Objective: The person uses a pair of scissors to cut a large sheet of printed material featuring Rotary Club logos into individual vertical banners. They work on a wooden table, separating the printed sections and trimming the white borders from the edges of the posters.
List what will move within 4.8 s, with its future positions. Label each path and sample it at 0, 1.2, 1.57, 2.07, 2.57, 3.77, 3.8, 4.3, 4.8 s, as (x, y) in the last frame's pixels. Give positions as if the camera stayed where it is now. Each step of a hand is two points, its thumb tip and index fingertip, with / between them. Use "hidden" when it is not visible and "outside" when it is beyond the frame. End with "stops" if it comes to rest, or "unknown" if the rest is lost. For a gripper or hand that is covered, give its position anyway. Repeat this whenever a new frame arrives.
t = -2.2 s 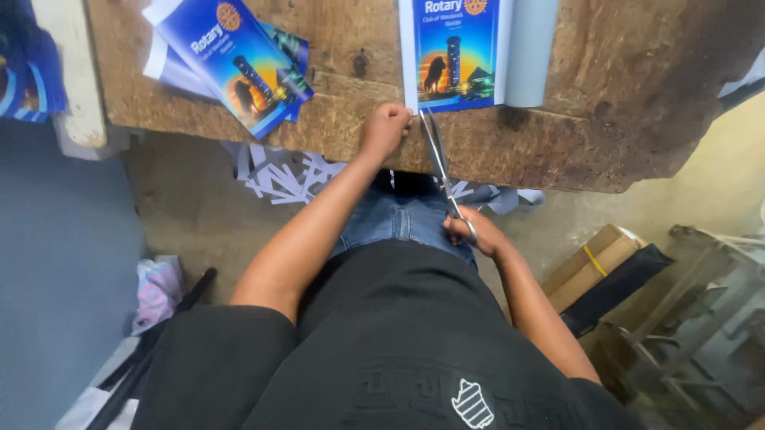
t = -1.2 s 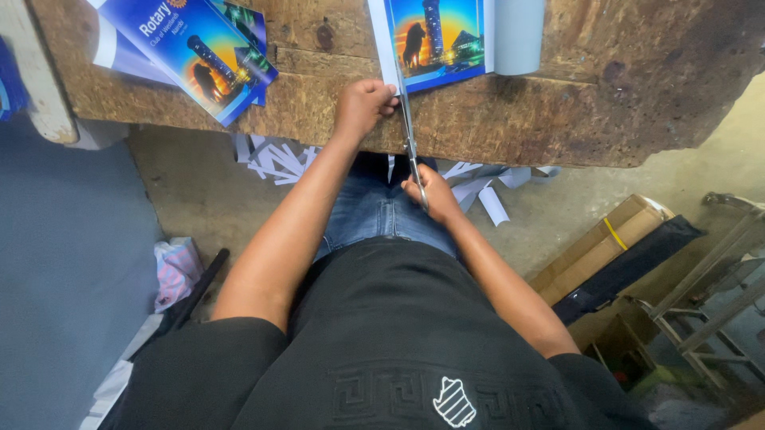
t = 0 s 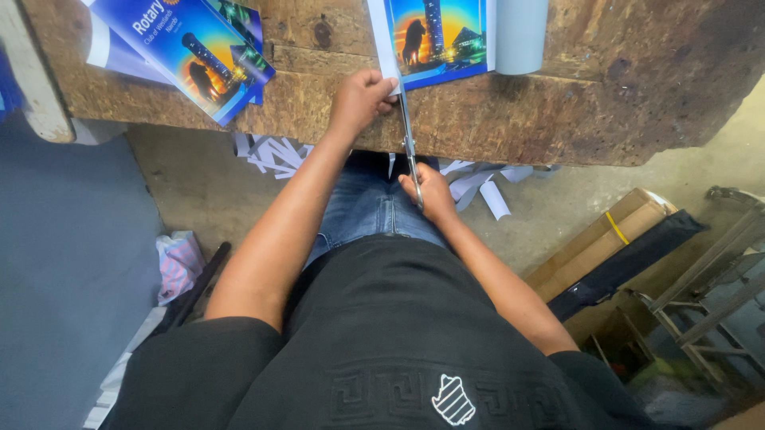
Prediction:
metal scissors: (409, 143) (408, 123) (408, 115) (409, 108) stops
printed Rotary sheet with rolled end: (452, 38) (455, 31) (454, 28) (452, 26) (454, 31) (451, 20) stops
left hand: (394, 80)/(393, 89) (374, 30)/(374, 52) (372, 17)/(375, 27) (372, 18)/(372, 31) (349, 7)/(346, 6) outside stops
right hand: (402, 178)/(414, 186) (403, 162)/(416, 170) (400, 155)/(412, 161) (402, 143)/(413, 150) (404, 144)/(414, 151) (399, 130)/(410, 138) (400, 130)/(410, 138) (398, 124)/(408, 131) (397, 113)/(407, 122)

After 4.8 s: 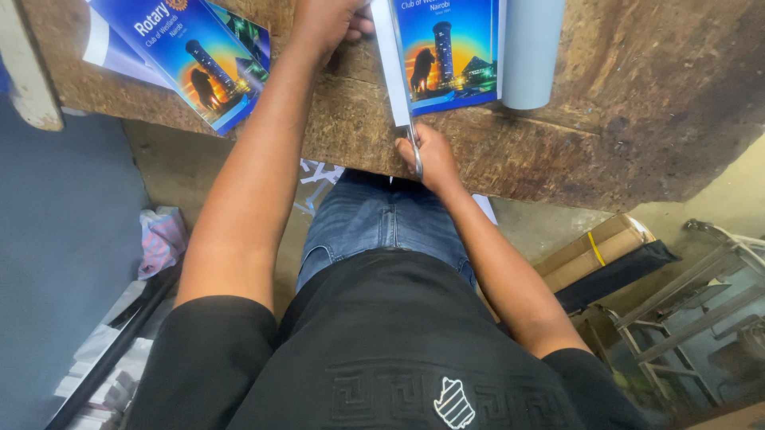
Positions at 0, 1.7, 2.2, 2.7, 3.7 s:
metal scissors: (412, 135) (418, 124) (416, 115) (415, 109) (413, 102)
printed Rotary sheet with rolled end: (464, 53) hidden hidden (474, 29) (474, 21)
white border strip: (390, 62) hidden hidden (399, 31) (397, 18)
right hand: (401, 142)/(410, 152) (400, 117)/(408, 123) (400, 109)/(407, 116) (402, 106)/(410, 110) (401, 97)/(407, 105)

